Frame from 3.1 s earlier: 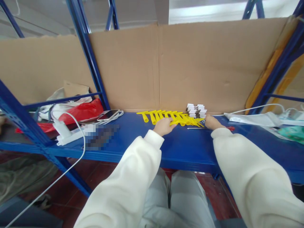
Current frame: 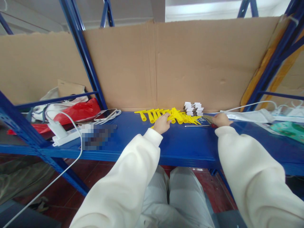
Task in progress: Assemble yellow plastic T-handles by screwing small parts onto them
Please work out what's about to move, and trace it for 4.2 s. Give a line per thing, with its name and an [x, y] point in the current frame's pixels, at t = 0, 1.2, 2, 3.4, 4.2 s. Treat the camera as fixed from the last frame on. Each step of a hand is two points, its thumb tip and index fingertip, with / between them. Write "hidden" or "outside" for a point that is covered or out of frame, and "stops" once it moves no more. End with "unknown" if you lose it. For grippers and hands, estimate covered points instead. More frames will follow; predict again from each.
thin metal blade: [209, 118] [177, 119] [178, 119] [179, 121] [180, 122]
left hand: [169, 120]/[172, 116] [169, 125]/[171, 121] [169, 124]/[171, 121] [171, 125]/[177, 121] [171, 125]/[177, 121]
right hand: [210, 116]/[211, 118] [176, 123]/[183, 125] [177, 124]/[182, 124] [188, 117]/[187, 117] [193, 121]/[196, 123]

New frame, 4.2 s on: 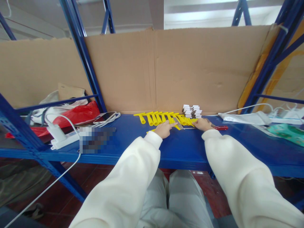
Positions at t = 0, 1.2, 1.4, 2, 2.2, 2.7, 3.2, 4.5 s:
small yellow clamp plate: [194, 121] [183, 117] [179, 119] [176, 121] [176, 122] [177, 124] [179, 125] [180, 129]
left hand: [170, 128]/[176, 124] [171, 128]/[175, 120] [170, 128]/[174, 117] [170, 128]/[174, 115] [170, 128]/[174, 116] [170, 128]/[176, 123] [172, 128]/[176, 123] [172, 130]/[178, 126]
right hand: [192, 123]/[195, 125] [182, 119]/[185, 120] [178, 122]/[181, 123] [176, 123]/[178, 124] [175, 123]/[179, 124] [183, 117]/[184, 117] [197, 120]/[194, 118] [187, 121]/[187, 122]

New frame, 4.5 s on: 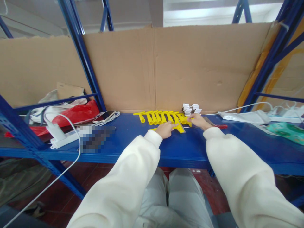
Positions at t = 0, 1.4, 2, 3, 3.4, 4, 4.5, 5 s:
yellow plastic T-handle: [173, 128] [174, 125] [174, 126] [173, 126] [171, 122] stops
small yellow clamp plate: [180, 127] [181, 125] [180, 126] [178, 124] [177, 118] stops
left hand: [172, 129]/[177, 125] [173, 127]/[178, 123] [172, 128]/[176, 121] [170, 127]/[175, 119] [169, 124]/[172, 116] stops
right hand: [187, 120]/[187, 121] [178, 122]/[181, 119] [174, 124]/[181, 124] [174, 123]/[178, 124] [202, 119]/[201, 120] [201, 123]/[200, 124] stops

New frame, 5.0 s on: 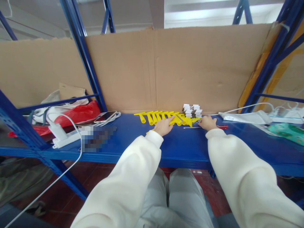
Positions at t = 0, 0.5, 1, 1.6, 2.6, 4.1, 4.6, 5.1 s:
yellow plastic T-handle: [172, 122] [171, 119] [168, 122] [169, 123] [169, 126] [167, 127] stops
small yellow clamp plate: [178, 118] [175, 110] [172, 115] [173, 116] [174, 114] [171, 115] stops
left hand: [171, 125]/[173, 116] [173, 119]/[176, 118] [174, 125]/[173, 122] [175, 124]/[174, 122] [178, 122]/[176, 119] [175, 120]/[173, 119] stops
right hand: [200, 122]/[199, 124] [200, 123]/[197, 122] [187, 116]/[185, 118] [178, 119]/[178, 121] [177, 116]/[177, 114] [192, 114]/[192, 116] [215, 126]/[214, 127] [210, 129]/[211, 128]

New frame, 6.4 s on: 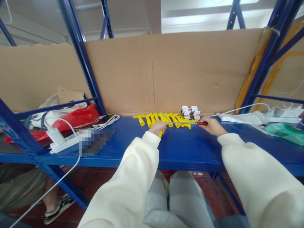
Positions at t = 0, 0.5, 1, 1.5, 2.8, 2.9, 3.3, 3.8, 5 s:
red-handled screwdriver: [192, 123] [192, 123] [192, 123] [191, 122] [188, 125] [189, 124] [184, 124] stops
left hand: [168, 125]/[166, 123] [167, 124]/[166, 123] [168, 125]/[167, 123] [166, 125]/[167, 123] [166, 125]/[167, 123] [166, 125]/[167, 123] [161, 123]/[163, 122] stops
right hand: [198, 124]/[200, 125] [199, 124]/[201, 125] [200, 124]/[200, 125] [200, 122]/[198, 123] [195, 126]/[194, 124] [195, 125]/[195, 124] [189, 127]/[191, 128] stops

